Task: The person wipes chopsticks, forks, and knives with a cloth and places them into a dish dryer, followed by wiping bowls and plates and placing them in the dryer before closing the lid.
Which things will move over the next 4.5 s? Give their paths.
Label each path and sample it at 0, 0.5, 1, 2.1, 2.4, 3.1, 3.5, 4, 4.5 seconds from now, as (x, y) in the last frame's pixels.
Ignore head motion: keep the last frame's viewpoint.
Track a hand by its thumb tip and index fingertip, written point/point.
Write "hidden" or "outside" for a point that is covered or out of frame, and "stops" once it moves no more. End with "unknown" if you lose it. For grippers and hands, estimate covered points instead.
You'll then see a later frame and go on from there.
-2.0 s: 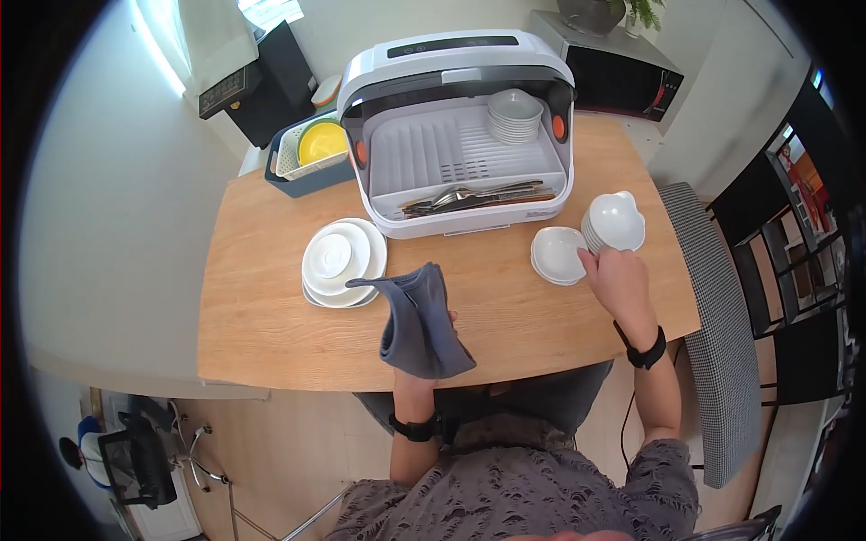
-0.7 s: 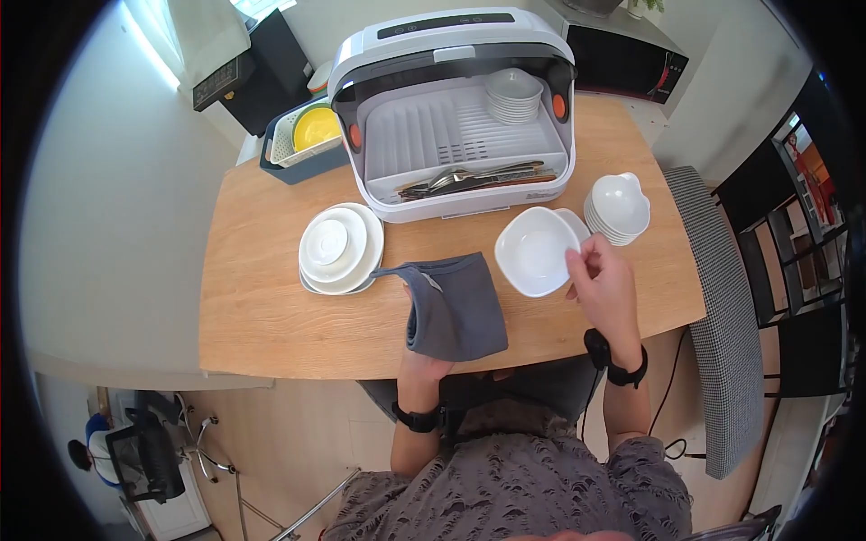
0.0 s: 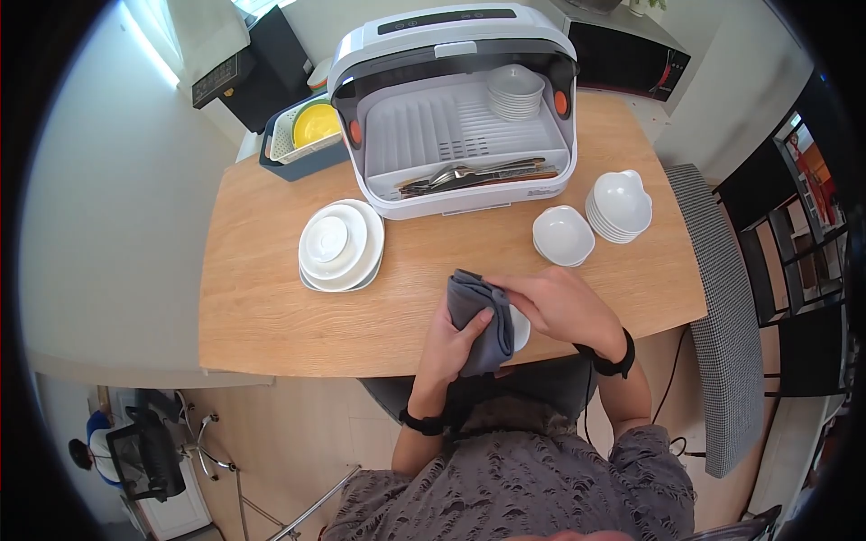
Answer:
gray-blue cloth: (480, 319) (485, 316) (481, 316) (417, 301) (409, 312) (411, 305) (423, 309) (465, 315) (473, 313)
small white square dish: (514, 325) hidden hidden (490, 247) (509, 91) (513, 78) stops
small white square dish: (563, 234) (563, 234) (563, 234) (563, 234) (563, 234) (563, 234) (559, 242) (488, 284) (501, 320)
left hand: (490, 311)/(477, 286) (477, 314)/(465, 290) (468, 312)/(461, 290) (397, 299)/(400, 285) (378, 304)/(393, 290) (391, 292)/(431, 272) (406, 289)/(447, 270) (452, 295)/(463, 276) (472, 297)/(459, 280)
right hand: (511, 297)/(496, 273) (511, 317)/(498, 287) (510, 328)/(500, 295) (515, 243)/(515, 253) (527, 104)/(521, 116) (581, 247)/(603, 260) (589, 245)/(597, 261) (527, 278)/(532, 268) (506, 301)/(491, 269)

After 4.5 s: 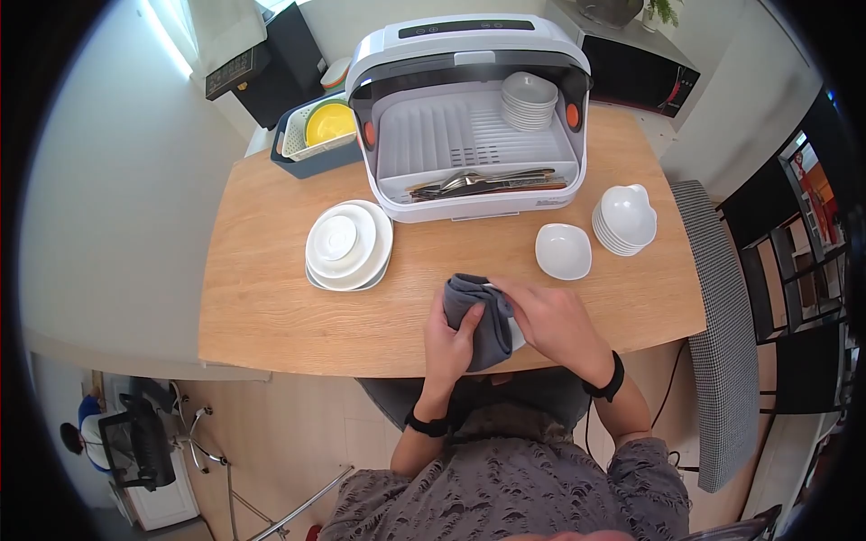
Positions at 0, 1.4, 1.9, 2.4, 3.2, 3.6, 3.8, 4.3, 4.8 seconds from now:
gray-blue cloth: (479, 318) (485, 318) (482, 317) (420, 314) (427, 311) (441, 311) (459, 310) (483, 328) (488, 322)
small white square dish: (511, 325) (500, 304) (499, 306) (520, 157) (530, 86) stops
small white square dish: (563, 252) (563, 252) (563, 252) (563, 252) (563, 252) (551, 262) (526, 266) (517, 341) (497, 313)
left hand: (479, 302)/(467, 285) (470, 314)/(463, 288) (468, 312)/(464, 288) (397, 309)/(404, 293) (399, 292)/(446, 272) (416, 296)/(450, 278) (423, 302)/(453, 282) (487, 312)/(478, 289) (468, 312)/(473, 288)
right hand: (513, 307)/(500, 276) (512, 320)/(513, 300) (509, 320)/(512, 302) (537, 164)/(535, 176) (582, 263)/(599, 274) (580, 259)/(582, 264) (555, 271)/(557, 257) (511, 318)/(503, 293) (503, 319)/(509, 304)

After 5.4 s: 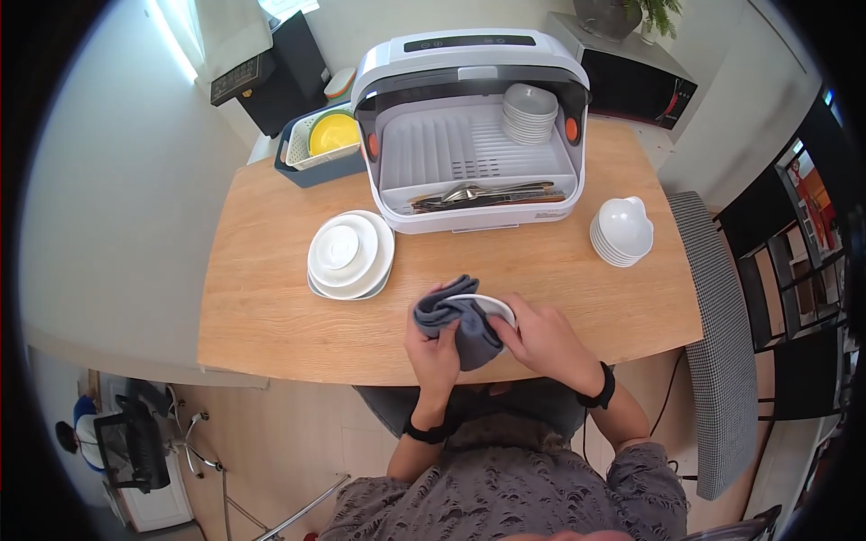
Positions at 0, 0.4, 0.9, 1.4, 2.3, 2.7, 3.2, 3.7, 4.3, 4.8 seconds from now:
gray-blue cloth: (459, 322) (474, 319) (485, 310) (449, 305) (437, 297) (459, 300) (516, 301) (498, 288) (509, 313) (489, 310)
small white square dish: (487, 312) (489, 307) (502, 300) (501, 284) (531, 97) stops
white bowl with tab handle: (625, 226) (625, 226) (625, 226) (625, 226) (625, 226) (628, 225) (541, 263) (525, 312) (535, 320) (515, 317)
left hand: (458, 315)/(449, 287) (459, 317)/(461, 287) (467, 313)/(479, 277) (448, 303)/(429, 268) (407, 284)/(445, 266) (429, 287)/(464, 272) (500, 279)/(516, 270) (499, 295)/(485, 262) (490, 320)/(498, 285) (480, 312)/(477, 287)
right hand: (500, 322)/(505, 309) (500, 323)/(504, 306) (509, 318)/(509, 302) (513, 273)/(520, 275) (636, 214)/(653, 232) (646, 242)/(653, 262) (561, 290)/(569, 301) (534, 314)/(534, 297) (547, 332)/(550, 313) (526, 318)/(533, 306)

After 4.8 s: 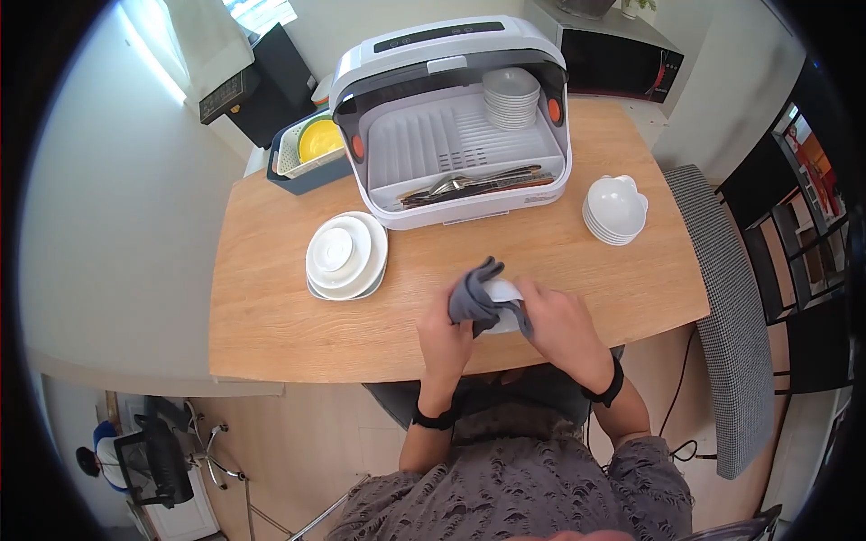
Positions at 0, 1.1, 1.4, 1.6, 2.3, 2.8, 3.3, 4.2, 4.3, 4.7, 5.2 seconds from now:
gray-blue cloth: (479, 299) (426, 306) (424, 307) (432, 305) (441, 290) (458, 292) (475, 293) (457, 294) (466, 296) (441, 285) (454, 292)
white bowl with tab handle: (502, 304) (506, 137) (485, 140) stops
white bowl with tab handle: (617, 206) (617, 206) (617, 206) (617, 206) (617, 206) (614, 201) (494, 272) (480, 279) (486, 282) (475, 284) (486, 296)
left hand: (471, 302)/(465, 277) (384, 295)/(408, 278) (385, 296)/(407, 278) (392, 292)/(416, 275) (411, 280)/(446, 257) unknown
right hand: (517, 305)/(523, 292) (531, 133)/(537, 152) (513, 137)/(530, 148) (508, 146)/(522, 130) (639, 218)/(657, 227) (649, 216)/(654, 233) (525, 296)/(538, 296) (518, 298)/(519, 279) (527, 300)/(528, 280) (514, 294)/(519, 277) (517, 299)/(519, 281)

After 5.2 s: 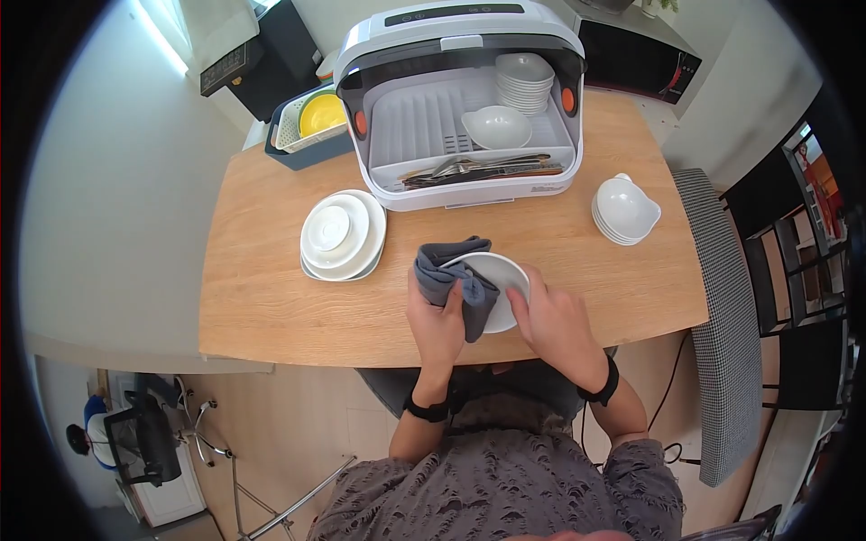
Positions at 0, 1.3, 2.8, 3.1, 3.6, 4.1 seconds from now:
gray-blue cloth: (455, 281) (418, 305) (496, 296) (485, 290) (479, 287) (520, 294)
white bowl with tab handle: (491, 289) (501, 126) stops
white bowl with tab handle: (628, 207) (628, 207) (527, 252) (510, 264) (510, 293) (527, 313)
left hand: (462, 285)/(444, 255) (390, 285)/(418, 265) (469, 273)/(498, 255) (484, 276)/(457, 246) (469, 288)/(452, 255) (492, 303)/(498, 264)
right hand: (520, 293)/(523, 274) (529, 130)/(537, 150) (564, 254)/(572, 230) (545, 274)/(552, 246) (533, 291)/(528, 264) (545, 293)/(544, 279)

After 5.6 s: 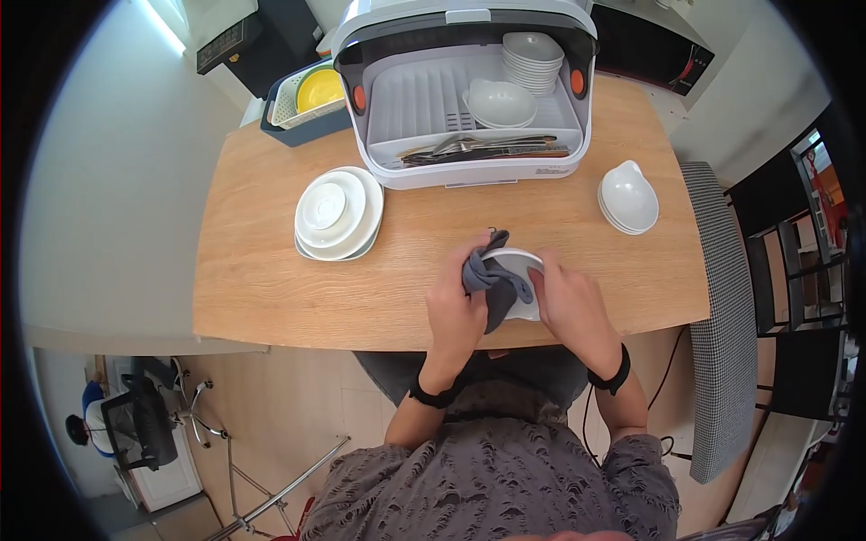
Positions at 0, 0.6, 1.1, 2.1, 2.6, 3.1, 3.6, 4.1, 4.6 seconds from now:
gray-blue cloth: (492, 279) (518, 285) (463, 275) (444, 262) (471, 272) (466, 267) (465, 257) (443, 266) (432, 258)
white bowl with tab handle: (518, 281) (525, 298) (510, 238) (501, 96) stops
white bowl with tab handle: (629, 196) (629, 196) (629, 196) (629, 196) (635, 200) (491, 238) (494, 277) (482, 257) (475, 264)
left hand: (477, 283)/(488, 244) (486, 290)/(503, 255) (451, 256)/(434, 231) (402, 254)/(438, 233) (427, 264)/(454, 248) (470, 252)/(467, 233) (463, 271)/(449, 224) (465, 263)/(447, 246) (445, 265)/(427, 239)
right hand: (539, 280)/(537, 259) (535, 269)/(533, 248) (539, 224)/(544, 225) (649, 214)/(664, 225) (663, 214)/(660, 231) (520, 272)/(532, 275) (520, 276)/(520, 266) (509, 275)/(513, 262) (505, 278)/(509, 265)

